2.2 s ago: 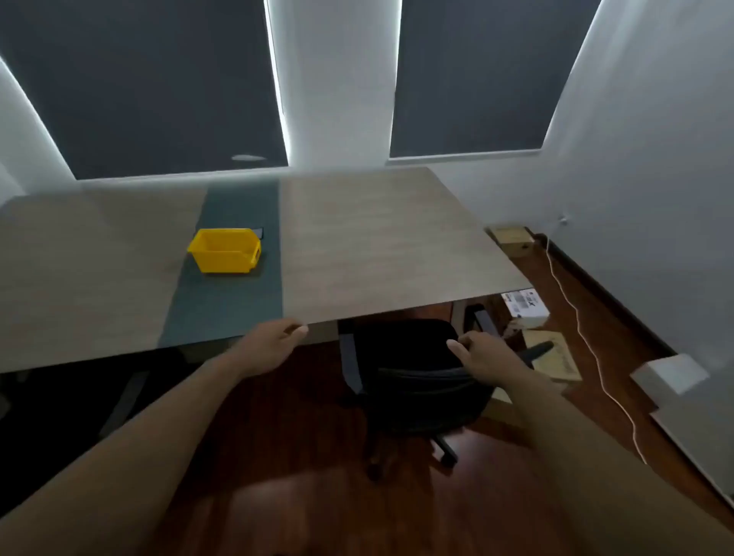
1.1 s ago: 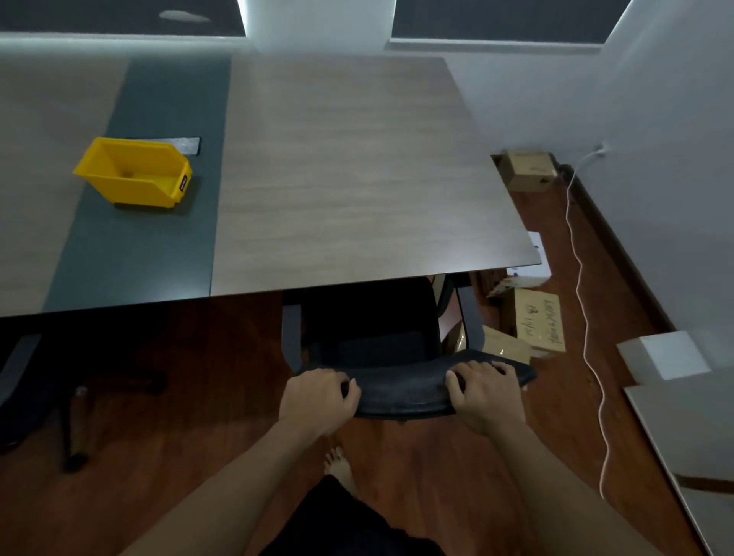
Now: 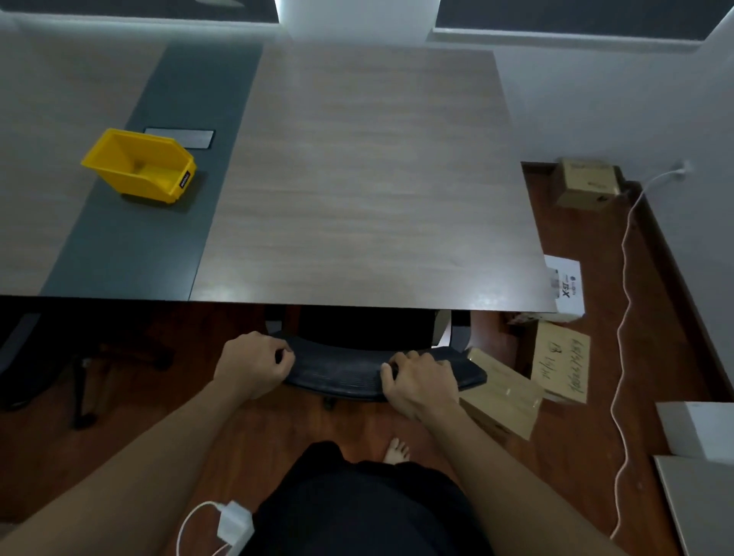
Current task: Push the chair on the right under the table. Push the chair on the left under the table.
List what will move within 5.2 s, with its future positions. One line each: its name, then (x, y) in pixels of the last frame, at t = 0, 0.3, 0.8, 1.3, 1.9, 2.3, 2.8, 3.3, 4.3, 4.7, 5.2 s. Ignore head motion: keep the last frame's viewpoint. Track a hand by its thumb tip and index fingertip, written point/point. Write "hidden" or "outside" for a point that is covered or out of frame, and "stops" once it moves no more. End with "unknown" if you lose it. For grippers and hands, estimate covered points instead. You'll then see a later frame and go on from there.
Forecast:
black mesh office chair: (358, 365) (345, 362) (339, 347) (344, 343) (311, 343) stops
black mesh office chair: (29, 355) (29, 355) (29, 355) (29, 355) (29, 355) (29, 355) (29, 355) outside outside outside outside
left hand: (285, 350)/(285, 357) (274, 340)/(280, 342) (263, 332)/(270, 339) (257, 313)/(261, 310) outside outside outside outside outside outside outside
right hand: (385, 362)/(398, 362) (372, 354)/(386, 357) (368, 332)/(384, 339) (338, 325)/(360, 331) (48, 309)/(111, 298) outside outside outside outside outside outside

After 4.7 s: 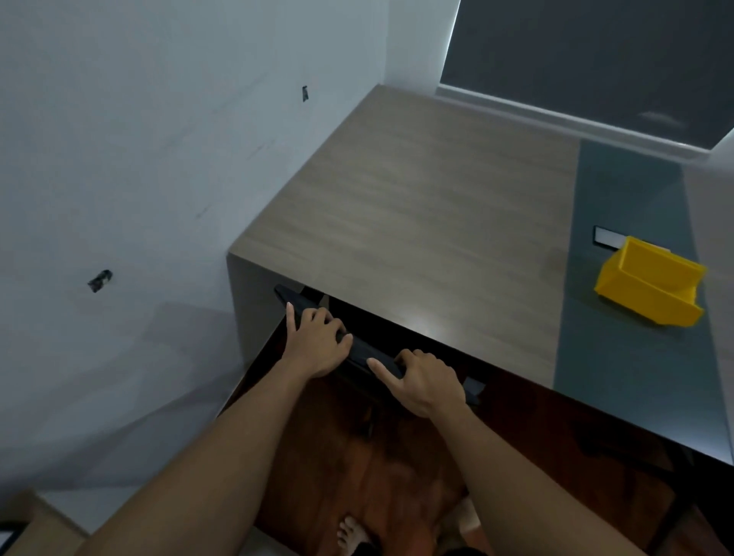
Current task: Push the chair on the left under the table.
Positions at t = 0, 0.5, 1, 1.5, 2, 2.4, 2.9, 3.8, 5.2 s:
black mesh office chair: (365, 355) (371, 334) (361, 331) (374, 340) stops
large wooden table with grey stripe: (602, 266) (602, 266) (602, 266) (602, 266) (602, 266) (602, 266) (602, 266) (602, 266) (722, 276)
left hand: (351, 332)/(344, 334) (358, 306)/(354, 312) (349, 301)/(347, 298) (408, 329)/(399, 314) (597, 432)/(576, 402) (699, 505)/(668, 467) (652, 423)/(629, 392) (606, 387)/(607, 360) (604, 365)/(605, 339)
right hand: (371, 361)/(401, 365) (379, 323)/(407, 335) (372, 320)/(402, 331) (480, 347)/(495, 339) outside/(729, 470) outside outside (681, 414)/(702, 393) (673, 389)/(694, 369)

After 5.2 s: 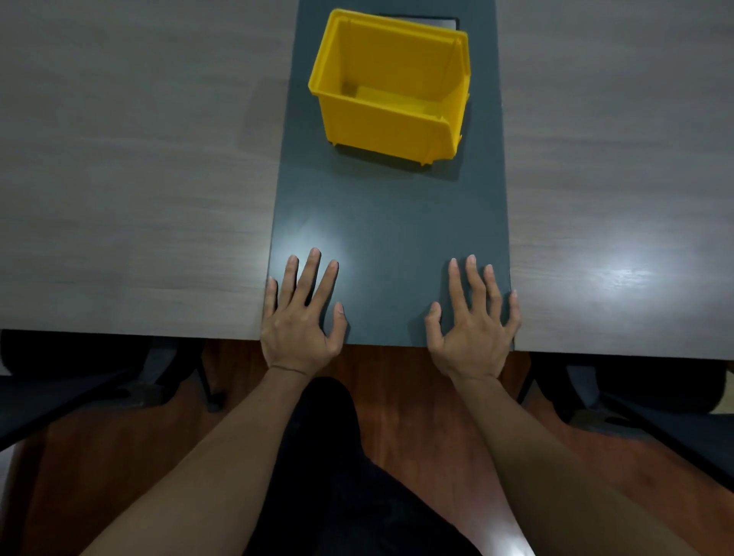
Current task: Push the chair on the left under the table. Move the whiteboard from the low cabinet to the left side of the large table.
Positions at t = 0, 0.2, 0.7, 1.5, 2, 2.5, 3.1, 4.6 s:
large wooden table with grey stripe: (392, 86) (393, 87) (95, 35) stops
left hand: (337, 305)/(329, 261) (336, 302)/(328, 257) (335, 300)/(329, 256) (165, 416)/(186, 369) outside unknown
right hand: (439, 304)/(464, 262) (433, 301)/(463, 259) (422, 302)/(457, 255) (432, 384)/(459, 320) outside/(127, 439) unknown

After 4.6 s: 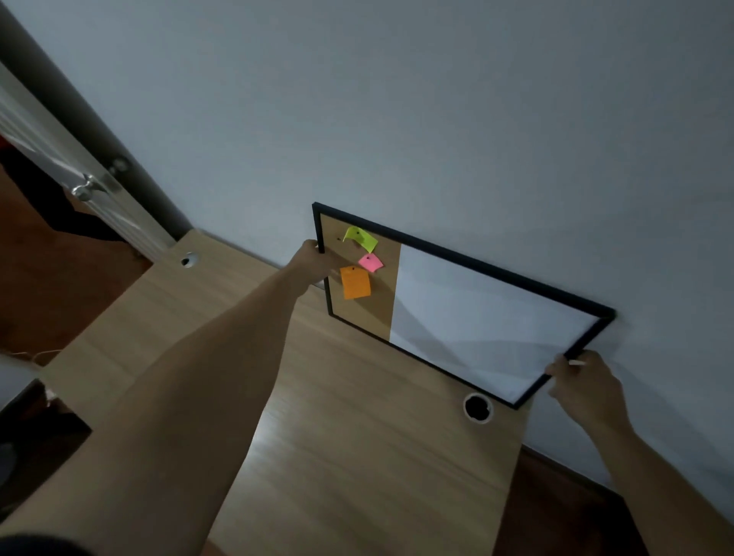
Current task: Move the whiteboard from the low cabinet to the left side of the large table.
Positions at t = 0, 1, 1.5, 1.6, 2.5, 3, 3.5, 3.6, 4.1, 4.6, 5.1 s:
black-framed whiteboard with cork strip: (442, 315) (627, 504) outside outside outside outside outside outside outside outside outside
left hand: (336, 258)/(331, 256) (441, 343)/(437, 351) outside outside outside outside outside outside outside outside outside
right hand: (559, 355)/(565, 363) outside outside unknown

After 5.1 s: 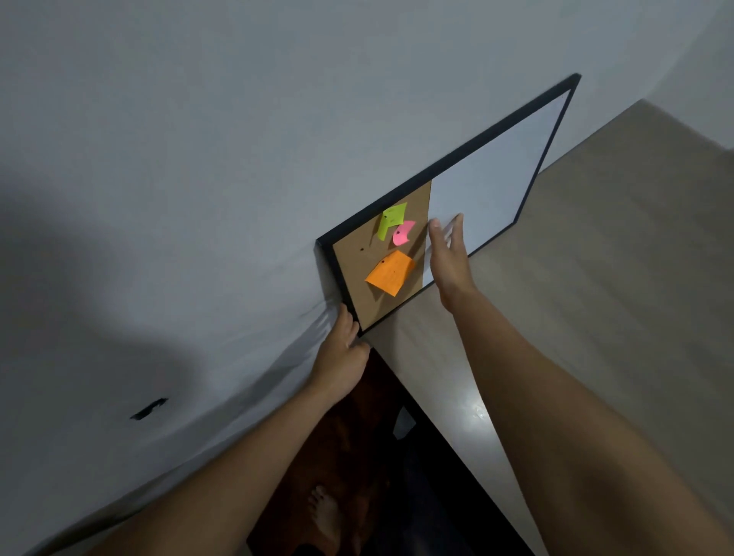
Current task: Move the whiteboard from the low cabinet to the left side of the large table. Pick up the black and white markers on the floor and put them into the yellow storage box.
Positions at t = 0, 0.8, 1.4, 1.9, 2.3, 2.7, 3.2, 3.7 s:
left hand: (362, 348)/(343, 307) (375, 398)/(384, 379) outside outside unknown
right hand: (434, 220)/(461, 214) (484, 345)/(496, 332) outside outside outside unknown

